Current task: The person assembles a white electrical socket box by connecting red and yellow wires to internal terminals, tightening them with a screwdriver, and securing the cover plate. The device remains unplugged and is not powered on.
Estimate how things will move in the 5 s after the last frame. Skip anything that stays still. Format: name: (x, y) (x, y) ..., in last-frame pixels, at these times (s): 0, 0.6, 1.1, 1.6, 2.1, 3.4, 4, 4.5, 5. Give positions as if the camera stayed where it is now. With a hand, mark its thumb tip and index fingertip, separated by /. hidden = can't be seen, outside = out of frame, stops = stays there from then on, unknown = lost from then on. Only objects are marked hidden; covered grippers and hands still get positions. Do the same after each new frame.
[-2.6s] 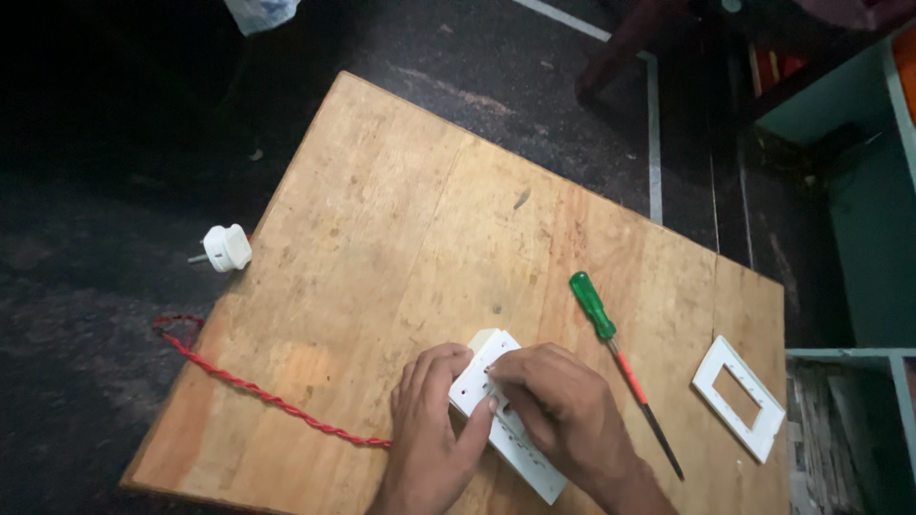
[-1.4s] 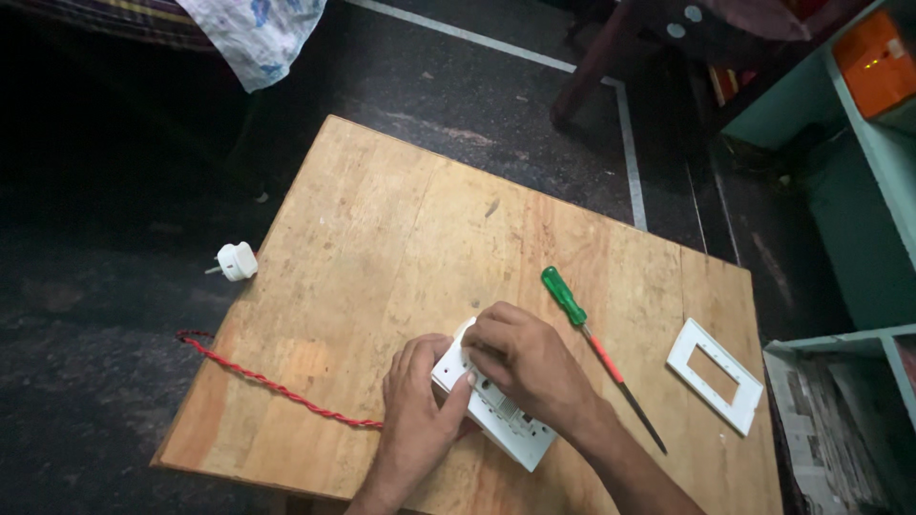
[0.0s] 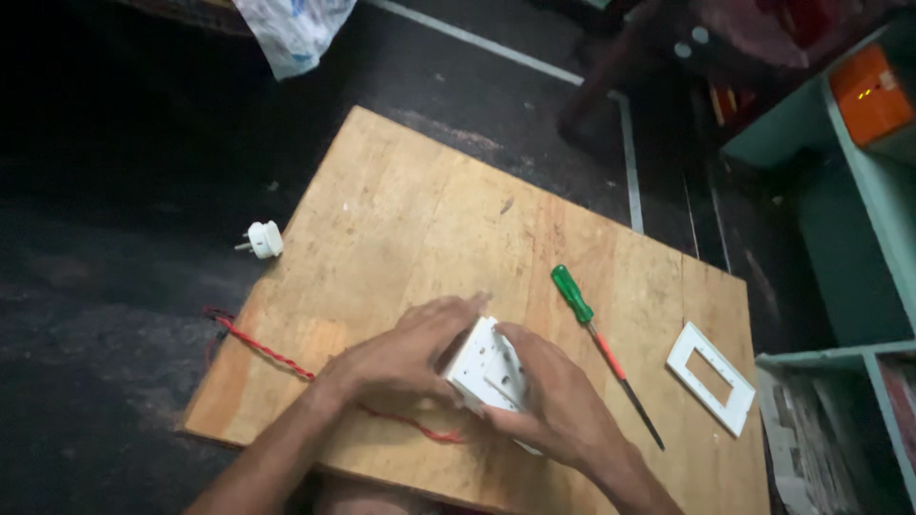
white socket box: (490, 375) (522, 380) (520, 379) (513, 380) (492, 370) (581, 396) stops
green screwdriver handle: (571, 293) (571, 293) (571, 293) (571, 293) (571, 293) (888, 298) (819, 362) (663, 378) (626, 386)
red-sleeved screwdriver shaft: (617, 370) (617, 370) (617, 370) (617, 370) (617, 370) (779, 368) (672, 212) (578, 277) (586, 318)
left hand: (459, 402)/(482, 303) (499, 410)/(503, 307) (495, 409)/(496, 303) (473, 408)/(482, 305) (454, 370)/(456, 305) (720, 385)/(686, 393) (645, 301)/(642, 317) (602, 327)/(606, 319) (633, 370)/(638, 365)
right hand: (492, 412)/(504, 325) (541, 418)/(534, 330) (544, 416)/(536, 332) (523, 419)/(513, 337) (487, 415)/(489, 325) outside/(889, 292) (867, 370)/(826, 347) (694, 384)/(683, 366) (666, 368)/(638, 384)

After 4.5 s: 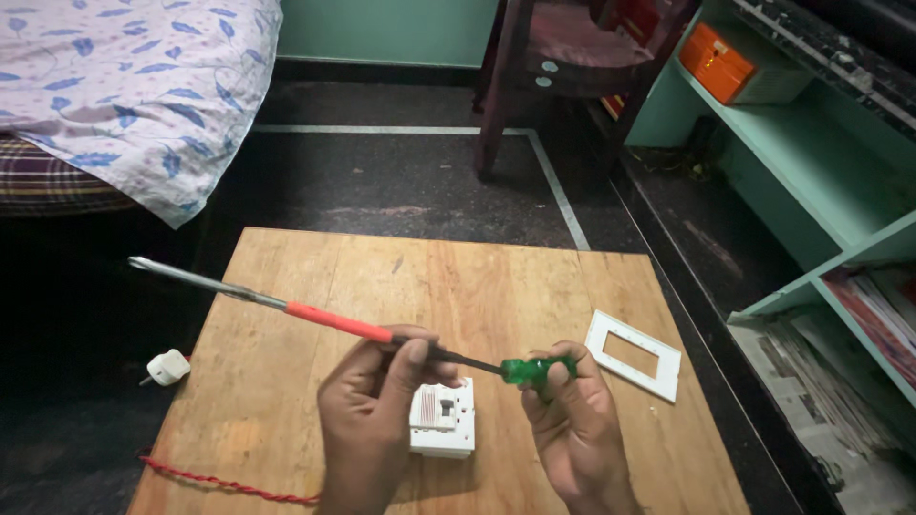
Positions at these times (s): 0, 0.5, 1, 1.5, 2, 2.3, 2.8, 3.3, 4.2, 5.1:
green screwdriver handle: (538, 372) (514, 391) (510, 410) (504, 427) (507, 420) (587, 296) (469, 264) (398, 288) (351, 326) (337, 346)
red-sleeved screwdriver shaft: (336, 322) (370, 359) (310, 412) (257, 452) (266, 456) (285, 362) (369, 356) (307, 374) (298, 392) (231, 421)
left hand: (417, 350)/(429, 341) (464, 377)/(476, 371) (228, 317)/(292, 357) (219, 324)/(281, 369) (230, 327)/(291, 368) (309, 314)/(364, 322) (400, 465)/(383, 353) (404, 447)/(398, 360) (400, 447)/(394, 360) (397, 445)/(399, 383)
right hand: (561, 368)/(556, 354) (542, 362)/(525, 384) (512, 404)/(518, 404) (497, 436)/(519, 417) (508, 409)/(520, 412) (586, 298)/(609, 255) (453, 275)/(500, 210) (407, 299)/(443, 244) (424, 314)/(439, 273) (394, 361)/(429, 316)

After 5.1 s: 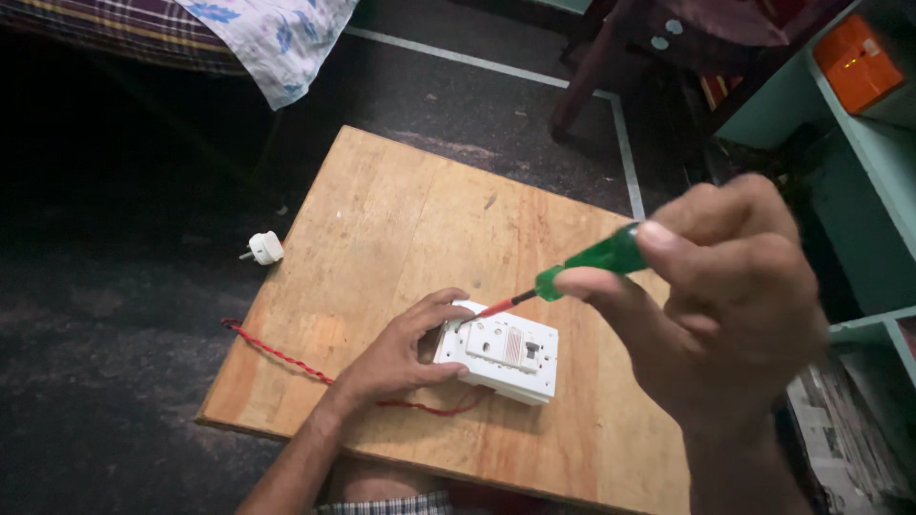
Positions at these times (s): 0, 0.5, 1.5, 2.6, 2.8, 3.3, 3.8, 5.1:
green screwdriver handle: (598, 259) (584, 238) (560, 211) (563, 221) (560, 227) (552, 213) (564, 211) (566, 216)
left hand: (459, 377)/(472, 320) (456, 375)/(472, 319) (484, 306)/(497, 287) (493, 309)/(500, 292) (492, 311)/(493, 288) (494, 313)/(487, 291) (488, 307)/(497, 293) (486, 308)/(486, 292)
right hand: (577, 294)/(644, 256) (581, 242)/(658, 216) (504, 292)/(487, 265) (497, 288)/(490, 270) (494, 287)/(499, 274) (498, 279)/(491, 264) (507, 281)/(501, 268) (501, 280)/(502, 266)

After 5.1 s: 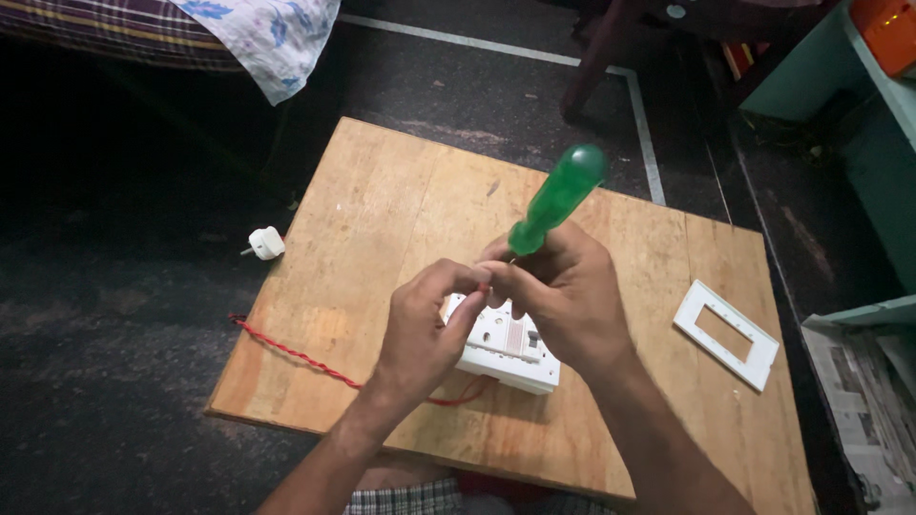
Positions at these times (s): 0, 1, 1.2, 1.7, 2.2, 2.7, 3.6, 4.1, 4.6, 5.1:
white socket box: (504, 345) (504, 345) (504, 345) (504, 345) (504, 345) (504, 345) (504, 345) (528, 339) (389, 291) (482, 334)
green screwdriver handle: (558, 197) (540, 201) (529, 194) (544, 201) (537, 211) (536, 205) (552, 216) (852, 163) (657, 315) (564, 330)
red-sleeved screwdriver shaft: (490, 289) (482, 286) (480, 281) (486, 283) (478, 295) (482, 283) (491, 292) (702, 299) (691, 366) (662, 397)
left hand: (482, 297)/(482, 280) (477, 297)/(485, 273) (478, 297)/(489, 277) (484, 298)/(479, 278) (479, 295)/(479, 283) (481, 297)/(489, 279) (486, 306)/(492, 280) (518, 394)/(525, 283) (371, 354)/(374, 242) (470, 376)/(482, 289)
right hand: (493, 268)/(495, 253) (489, 268)/(482, 250) (486, 273)/(480, 254) (483, 280)/(491, 252) (483, 272)/(490, 253) (490, 267)/(482, 251) (491, 275)/(483, 264) (764, 237)/(723, 246) (682, 358)/(677, 348) (598, 363)/(603, 344)

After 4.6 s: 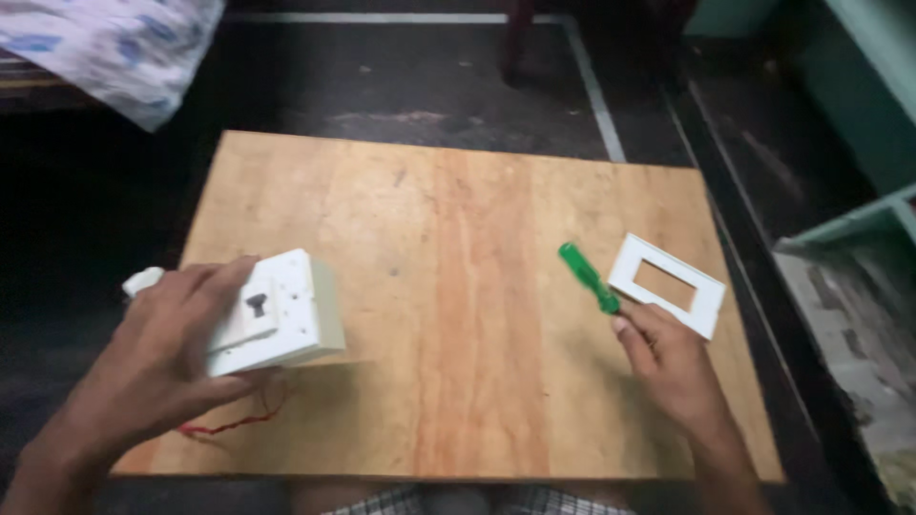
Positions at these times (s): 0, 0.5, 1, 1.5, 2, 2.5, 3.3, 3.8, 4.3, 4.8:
white socket box: (269, 312) (383, 336) (388, 346) (373, 354) (382, 356) (401, 340) (396, 338) stops
green screwdriver handle: (587, 276) (496, 309) (493, 299) stops
red-sleeved screwdriver shaft: (633, 323) (605, 362) (592, 349) stops
white cover frame: (667, 285) (667, 285) (667, 285) (715, 243) (641, 292) (599, 285) stops
small metal screw: hidden hidden hidden (614, 224) (614, 224) (591, 204) (454, 328) (441, 330) (430, 330) (422, 330)
left hand: (267, 381)/(248, 260) (386, 381)/(383, 287) (364, 401)/(348, 302) (342, 388)/(339, 309) (362, 400)/(353, 301) (428, 393)/(405, 292) (433, 385)/(397, 295) stops
right hand: (615, 319)/(612, 308) (531, 338)/(535, 317) (536, 382)/(540, 354) (702, 280)/(711, 250) (645, 280)/(641, 246) (595, 210)/(590, 203) (482, 323)/(486, 313) (472, 348)/(470, 331) (460, 348)/(456, 332) (445, 337)/(450, 328)

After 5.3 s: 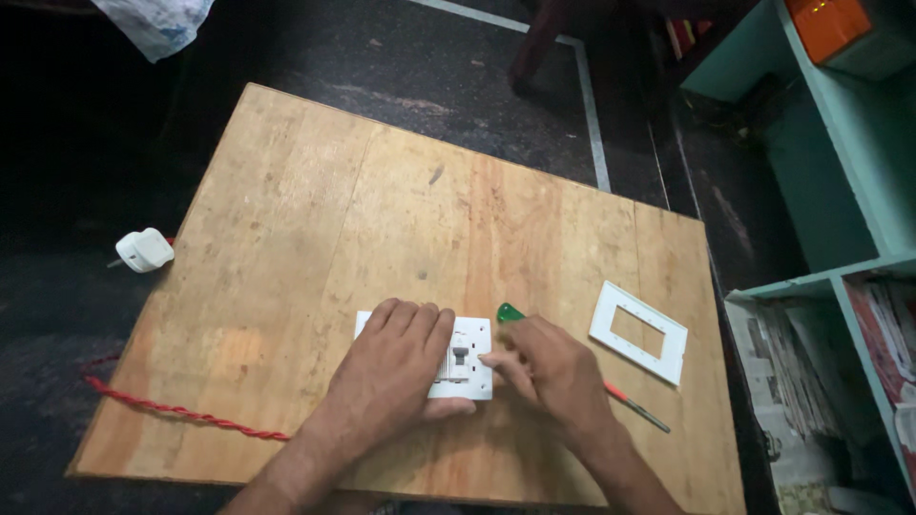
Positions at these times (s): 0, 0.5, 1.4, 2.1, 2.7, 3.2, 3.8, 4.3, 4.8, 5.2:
white socket box: (447, 356) (445, 359) (420, 369) stops
green screwdriver handle: (510, 313) (510, 313) (745, 201) (681, 218) (688, 228) (682, 241) (659, 238) (643, 248) (645, 235) (642, 239)
red-sleeved screwdriver shaft: (617, 393) (617, 393) (582, 321) (547, 306) (549, 311) (544, 314) (542, 311) (531, 323) (539, 312) (528, 320)
left hand: (466, 412)/(444, 318) (469, 414)/(444, 317) (590, 373)/(601, 339) (550, 342)/(554, 325) (553, 348)/(556, 333) (554, 353)/(552, 330) (557, 337)/(558, 318) (559, 343)/(546, 311) (549, 334)/(553, 326) (561, 342)/(547, 304)
right hand: (488, 360)/(506, 340) (470, 364)/(502, 360) (661, 294)/(657, 284) (613, 293)/(606, 282) (616, 298)/(612, 288) (597, 308)/(614, 296) (591, 318)/(589, 291) (575, 318)/(575, 297) (584, 320)/(572, 279) (576, 310)/(568, 289)

